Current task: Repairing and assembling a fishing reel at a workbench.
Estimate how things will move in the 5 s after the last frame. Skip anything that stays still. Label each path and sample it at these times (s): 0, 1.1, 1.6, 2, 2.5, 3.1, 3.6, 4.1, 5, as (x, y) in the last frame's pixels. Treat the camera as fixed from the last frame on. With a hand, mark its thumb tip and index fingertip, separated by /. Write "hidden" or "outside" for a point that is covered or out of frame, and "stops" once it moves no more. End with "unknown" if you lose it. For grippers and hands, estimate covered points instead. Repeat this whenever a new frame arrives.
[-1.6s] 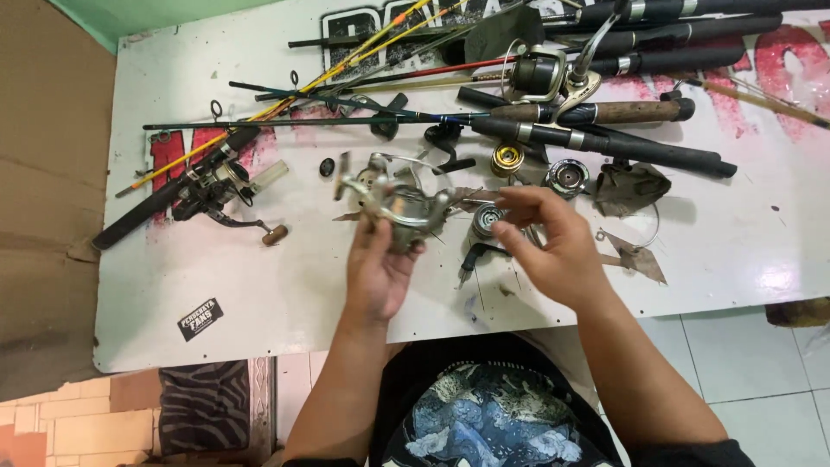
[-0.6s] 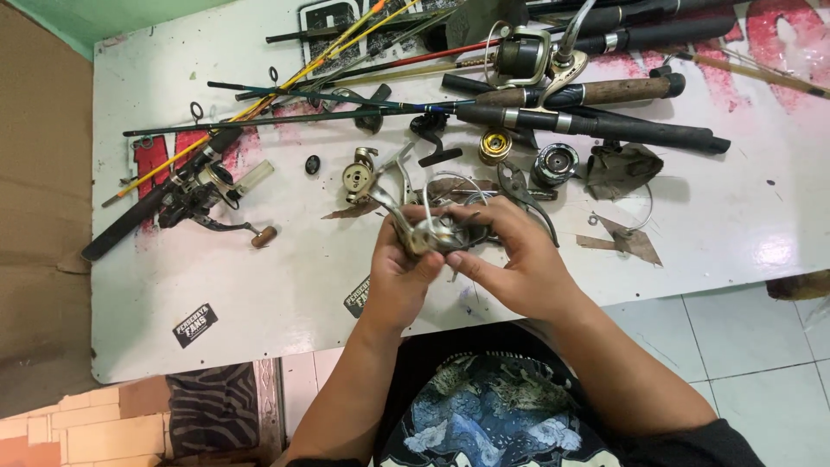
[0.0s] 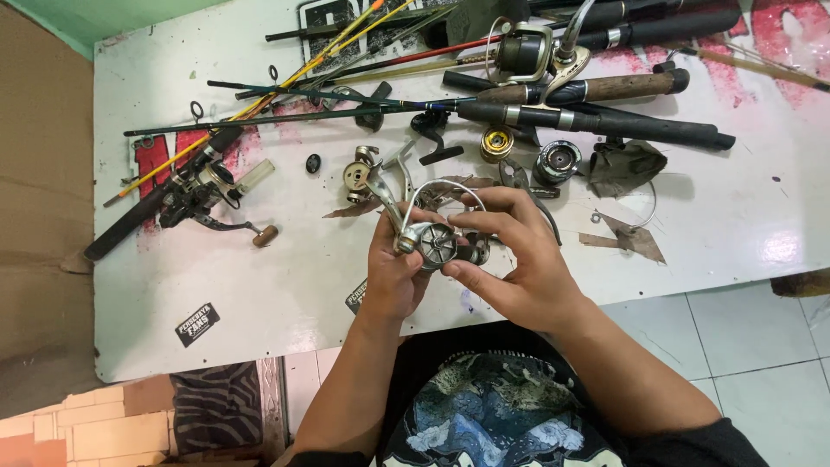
silver spinning reel body: (428, 235) (431, 232) (429, 230) (429, 229) (433, 227) (433, 228) (430, 227) (446, 212) (438, 212)
left hand: (422, 251)/(418, 213) (452, 253)/(428, 210) (444, 252)/(429, 209) (444, 254)/(431, 208) (449, 250)/(440, 209) (448, 249)/(433, 204) (448, 249)/(433, 204) (428, 215)/(428, 190) (407, 215)/(415, 193)
right hand: (447, 264)/(450, 214) (472, 240)/(471, 234) (463, 247)/(464, 235) (467, 242)/(464, 233) (468, 238)/(468, 236) (471, 236)/(472, 231) (464, 235)/(466, 235) (493, 214)/(491, 189) (476, 227)/(477, 200)

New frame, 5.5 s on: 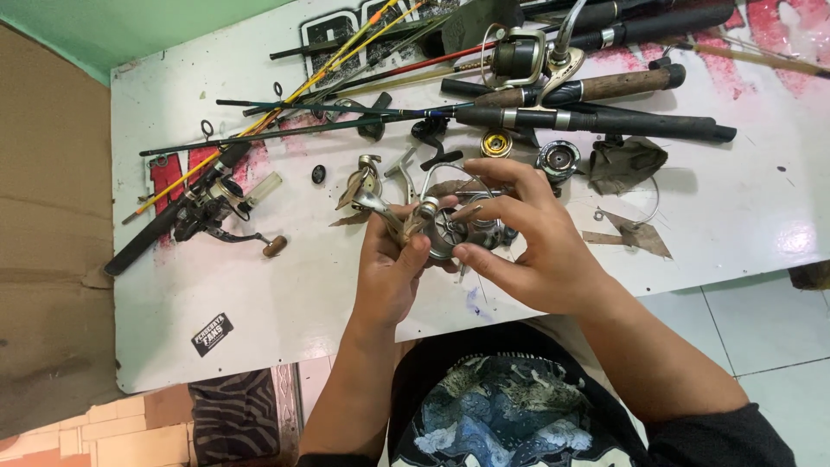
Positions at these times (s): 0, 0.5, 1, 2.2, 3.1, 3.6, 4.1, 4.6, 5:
silver spinning reel body: (433, 227) (436, 223) (434, 231) (445, 233) (445, 229) (440, 238) (443, 219) (447, 212) (450, 215)
left hand: (420, 235)/(418, 208) (437, 247)/(425, 212) (438, 249)/(431, 214) (450, 251)/(451, 216) (449, 252)/(450, 220) (444, 250)/(448, 214) (433, 238)/(426, 194) (442, 243)/(426, 204) (444, 248)/(428, 209)
right hand: (452, 246)/(451, 217) (471, 243)/(466, 216) (467, 242)/(464, 228) (474, 249)/(484, 247) (475, 247)/(480, 241) (477, 254)/(476, 247) (452, 256)/(477, 172) (467, 245)/(489, 159) (466, 250)/(488, 156)

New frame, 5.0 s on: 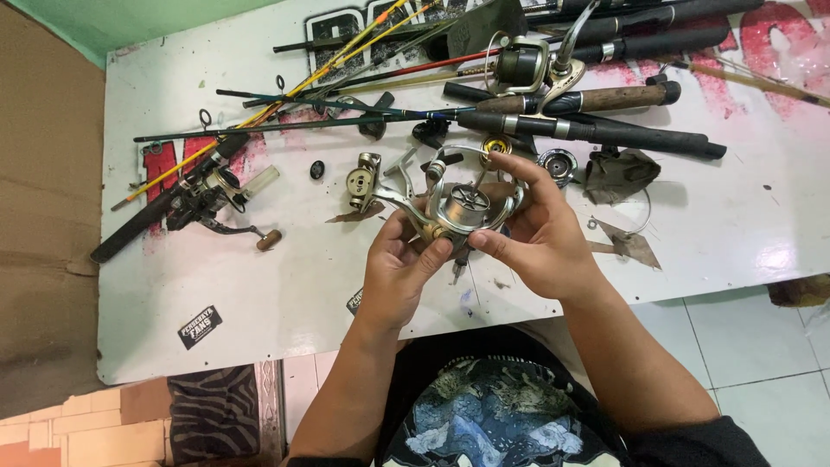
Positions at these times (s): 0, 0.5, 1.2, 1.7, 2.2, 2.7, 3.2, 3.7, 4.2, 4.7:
silver spinning reel body: (454, 209) (454, 207) (456, 218) (456, 218) (453, 213) (450, 211) (448, 207) (450, 207) (391, 225) (377, 235)
left hand: (445, 241)/(430, 202) (440, 235)/(424, 203) (425, 235)/(431, 201) (425, 235)/(436, 210) (421, 230)/(437, 211) (418, 229)/(434, 214) (417, 229)/(438, 215) (417, 228)/(435, 215) (397, 244)/(375, 212) (383, 256)/(361, 223)
right hand: (469, 243)/(496, 150) (476, 239)/(481, 190) (475, 248)/(470, 205) (478, 242)/(472, 207) (473, 238)/(465, 206) (469, 236)/(464, 204) (472, 226)/(467, 195) (470, 228)/(465, 191) (484, 233)/(488, 210) (535, 214)/(538, 189)

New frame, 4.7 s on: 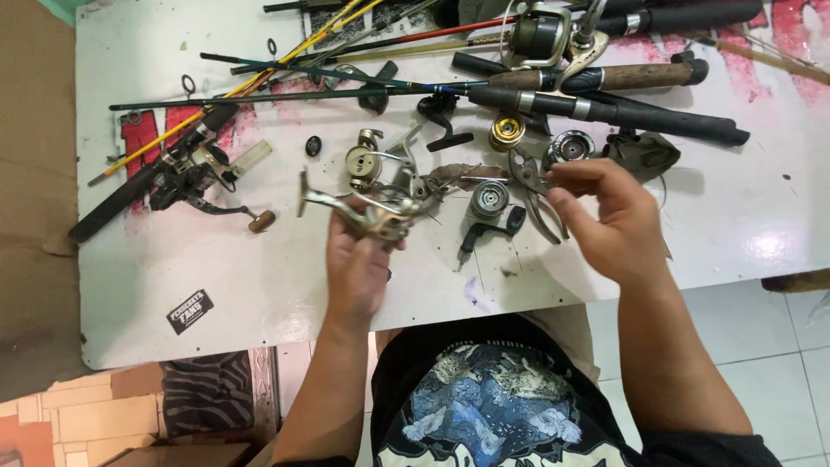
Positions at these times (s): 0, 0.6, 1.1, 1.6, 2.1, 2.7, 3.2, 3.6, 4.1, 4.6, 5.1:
silver spinning reel body: (379, 213) (375, 211) (397, 205) (413, 207) (420, 197) stops
dark metal pliers: (536, 195) (546, 176) (548, 183) (560, 200) (536, 225) (515, 232) (521, 230) (527, 226) (532, 230) (520, 225) (519, 225)
left hand: (384, 235)/(362, 199) (375, 244)/(359, 203) (384, 240)/(382, 187) (420, 240)/(404, 166) (409, 224)/(414, 152) (431, 210)/(408, 136) (441, 213)/(416, 144) (444, 216)/(413, 131) (396, 164)/(428, 159) (431, 221)/(423, 147) (438, 251)/(418, 150)
right hand: (549, 194)/(554, 167) (529, 214)/(543, 186) (538, 209)/(545, 169) (531, 219)/(551, 214) (510, 239)/(532, 251) (507, 239)/(534, 249) (505, 233)/(539, 246) (502, 232)/(537, 245) (499, 231)/(530, 236) (495, 230)/(520, 236) (494, 234)/(518, 238)

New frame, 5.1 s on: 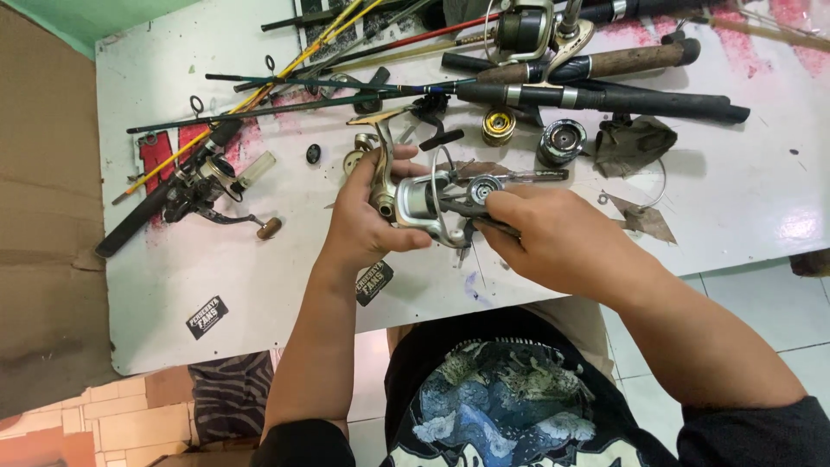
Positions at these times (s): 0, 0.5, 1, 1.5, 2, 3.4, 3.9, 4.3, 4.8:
silver spinning reel body: (415, 195) (415, 190) (421, 193) (424, 194) (425, 195) (415, 184) (402, 170) stops
dark metal pliers: (476, 211) (473, 197) (490, 212) (497, 211) (482, 212) (510, 183) (528, 174) (533, 187) (521, 176)
left hand: (432, 247)/(410, 151) (399, 179)/(416, 150) (416, 196)/(415, 149) (429, 202)/(425, 152) (422, 186)/(424, 157) (357, 186)/(420, 153) (345, 173)/(412, 154) (340, 172)/(411, 163) (350, 165)/(412, 156)
right hand: (486, 228)/(509, 230) (484, 219)/(510, 219) (494, 228)/(534, 231) (495, 224)/(536, 229) (493, 219)/(512, 223) (509, 202)/(527, 225) (532, 193)/(546, 211) (537, 198)/(556, 210) (528, 203)/(541, 195)

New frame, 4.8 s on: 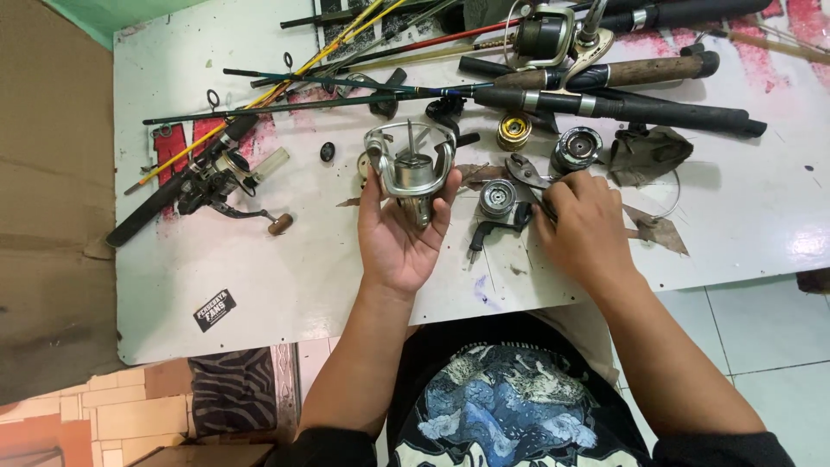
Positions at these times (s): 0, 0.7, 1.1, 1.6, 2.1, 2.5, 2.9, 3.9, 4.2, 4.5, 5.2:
silver spinning reel body: (411, 173) (457, 188) (468, 200) (467, 215) (475, 209) (488, 189) (417, 171) (414, 184) (410, 183) (409, 185) (416, 191)
dark metal pliers: (533, 182) (583, 200) (583, 200) (583, 200) (583, 200) (583, 200) (583, 200) (567, 174) (555, 164) (534, 196) (495, 208)
left hand: (364, 166)/(425, 159) (404, 179)/(439, 164) (412, 185)/(441, 175) (426, 186)/(455, 178) (430, 189)/(455, 174) (443, 211)/(458, 156) (383, 200)/(406, 170) (421, 190)/(417, 170) (417, 191)/(407, 166) (409, 187)/(403, 171) (420, 187)/(412, 182)
right hand: (537, 210)/(549, 202) (499, 216)/(518, 166) (481, 240)/(500, 150) (480, 266)/(484, 146) (464, 264)/(494, 140) (457, 237)/(506, 126) (532, 181)/(553, 139) (538, 185)/(564, 198) (542, 186)/(560, 182) (537, 209)/(550, 217) (505, 228)/(525, 223)

